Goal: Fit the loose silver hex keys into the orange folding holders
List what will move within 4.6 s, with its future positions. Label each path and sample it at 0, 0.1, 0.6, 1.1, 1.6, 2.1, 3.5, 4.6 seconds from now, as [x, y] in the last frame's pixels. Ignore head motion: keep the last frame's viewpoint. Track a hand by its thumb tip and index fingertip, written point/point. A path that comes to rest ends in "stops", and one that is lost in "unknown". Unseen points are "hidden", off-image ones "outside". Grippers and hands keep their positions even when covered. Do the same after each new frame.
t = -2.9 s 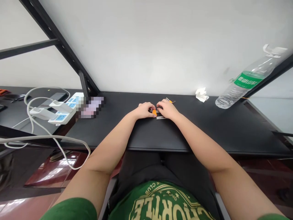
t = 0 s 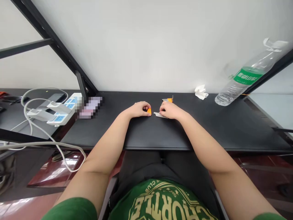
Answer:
orange hex key holder: [149, 111] [149, 111] [148, 112] [151, 109] [151, 105] [152, 103] [153, 112] [152, 108]
bunch of silver hex keys: [160, 115] [161, 116] [167, 112] [166, 112] hidden hidden hidden hidden
large silver hex key: hidden hidden hidden hidden [160, 108] [158, 106] [156, 113] [155, 113]
left hand: [151, 115]/[150, 110] [151, 115]/[150, 110] [150, 116]/[150, 110] [151, 114]/[153, 106] [152, 111]/[152, 103] [154, 108]/[153, 100] [157, 118]/[156, 114] [155, 112]/[153, 106]
right hand: [160, 113]/[161, 115] [160, 116]/[165, 116] [171, 113]/[171, 112] [171, 115]/[171, 115] [164, 112]/[165, 113] [161, 108]/[164, 112] [157, 111]/[154, 114] [152, 111]/[156, 114]

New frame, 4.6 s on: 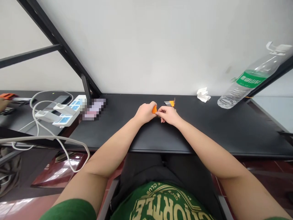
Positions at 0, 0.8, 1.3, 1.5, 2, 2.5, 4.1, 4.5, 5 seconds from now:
long silver hex key: hidden [164, 125] [159, 125] [159, 116] [160, 114] [159, 113] hidden hidden hidden
right hand: [155, 113]/[158, 116] [169, 121]/[170, 120] [167, 127]/[167, 129] [167, 119]/[166, 121] [165, 119]/[165, 118] [157, 111]/[159, 115] unknown

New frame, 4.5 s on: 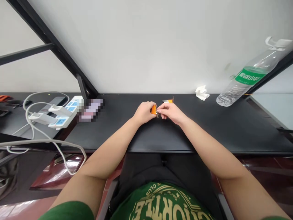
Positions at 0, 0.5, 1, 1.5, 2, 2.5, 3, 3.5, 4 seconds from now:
silver hex key: hidden hidden [167, 110] [159, 112] [159, 113] [158, 112] [160, 111] hidden hidden
left hand: [156, 113]/[155, 109] [156, 113]/[154, 108] [157, 113]/[154, 108] [155, 114]/[156, 109] [156, 116]/[157, 112] [158, 115]/[159, 108] [160, 115]/[160, 108] [154, 112]/[157, 103] [154, 113]/[157, 103]
right hand: [157, 111]/[158, 112] [171, 110]/[170, 112] [172, 112]/[171, 114] [163, 116]/[162, 115] [163, 115]/[162, 116] [156, 110]/[160, 112] [157, 111]/[160, 114] [172, 110]/[170, 111] [173, 112]/[172, 113]

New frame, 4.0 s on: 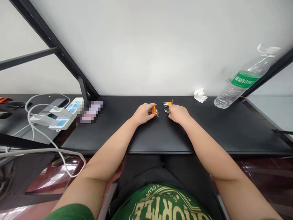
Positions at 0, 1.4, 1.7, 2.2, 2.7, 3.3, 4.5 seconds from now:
orange hex key holder: [154, 111] [159, 114] [154, 111] [155, 111] [156, 112] [158, 114] [161, 116]
left hand: [154, 115]/[156, 105] [159, 117]/[161, 110] [155, 115]/[157, 106] [153, 115]/[157, 107] [155, 116]/[159, 109] [157, 117]/[160, 110] [162, 119]/[163, 114]
right hand: [172, 114]/[171, 115] [159, 111]/[162, 112] [166, 111]/[167, 113] [170, 116]/[170, 117] [163, 114]/[161, 114] [164, 113]/[162, 113] [158, 110]/[164, 111]

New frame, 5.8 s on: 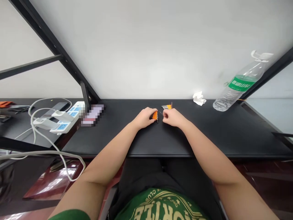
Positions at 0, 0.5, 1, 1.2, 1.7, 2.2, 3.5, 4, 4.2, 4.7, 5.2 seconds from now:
orange hex key holder: [155, 116] [157, 116] [159, 119] [158, 116] [158, 115] [158, 114] [146, 111] [144, 109] stops
orange hex key holder: [169, 107] [169, 107] [169, 107] [169, 107] [169, 107] [169, 107] [169, 107] [156, 114] [158, 114] [157, 117] [158, 117]
bunch of silver hex keys: [165, 107] [165, 107] [165, 107] [165, 107] [165, 107] [165, 107] [165, 107] [160, 114] stops
left hand: [154, 119]/[158, 111] [155, 119]/[161, 113] [157, 121]/[163, 115] [158, 120]/[162, 112] [158, 119]/[161, 111] [159, 120]/[161, 111] [148, 114]/[147, 109] [153, 116]/[157, 113] [155, 118]/[159, 117] [159, 123]/[160, 119] [157, 119]/[158, 120]
right hand: [166, 119]/[166, 119] [165, 121]/[165, 120] [165, 119]/[168, 118] [161, 112]/[164, 114] [158, 112]/[160, 115] [159, 111]/[162, 115] [172, 109]/[169, 105] [167, 114]/[162, 109] [163, 117]/[159, 114] [162, 120]/[159, 120] [160, 119]/[160, 120]

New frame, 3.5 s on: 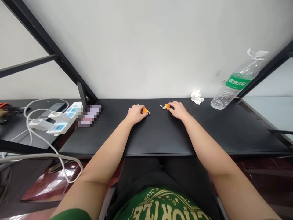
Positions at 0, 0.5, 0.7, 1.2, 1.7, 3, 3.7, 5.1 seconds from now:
orange hex key holder: [168, 106] [155, 114] [156, 114] [156, 117] [156, 116] [154, 113] [152, 111] [150, 109]
bunch of silver hex keys: [163, 106] [158, 114] [159, 114] [158, 115] [157, 113] [158, 113] [159, 109] [170, 112]
left hand: [147, 113]/[146, 109] [152, 116]/[155, 113] [154, 117]/[158, 116] [158, 122]/[158, 119] [155, 118]/[157, 119] [155, 114]/[154, 114] [153, 112]/[152, 112] [152, 110]/[149, 110]
right hand: [170, 109]/[168, 105] [165, 113]/[160, 108] [161, 116]/[157, 113] [160, 119]/[158, 119] [159, 119]/[158, 120] [160, 114]/[162, 116] [164, 106]/[167, 109] [176, 112]/[173, 109]

